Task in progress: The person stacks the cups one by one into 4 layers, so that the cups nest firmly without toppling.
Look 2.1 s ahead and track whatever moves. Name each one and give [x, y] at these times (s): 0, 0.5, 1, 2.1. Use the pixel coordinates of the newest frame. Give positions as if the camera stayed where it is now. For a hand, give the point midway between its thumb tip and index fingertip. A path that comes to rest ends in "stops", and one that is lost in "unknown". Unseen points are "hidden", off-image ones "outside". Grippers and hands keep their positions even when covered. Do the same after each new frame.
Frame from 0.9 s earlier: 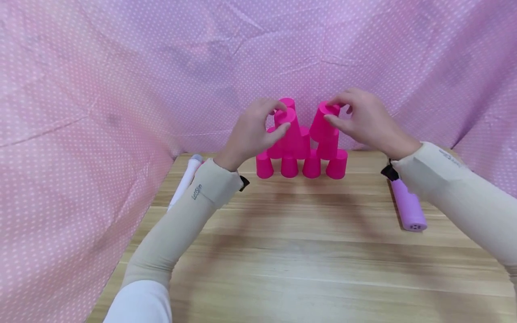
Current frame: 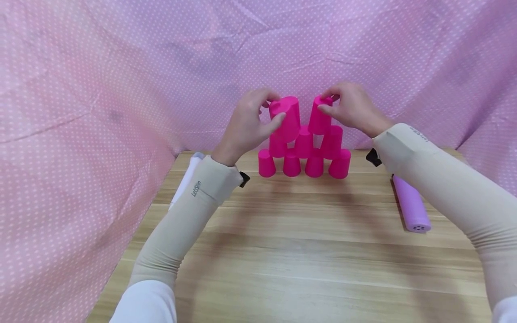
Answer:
pink plastic cup: [285, 121] [287, 112] [297, 85] [305, 81]
left hand: [281, 108] [283, 98] [297, 67] [308, 59]

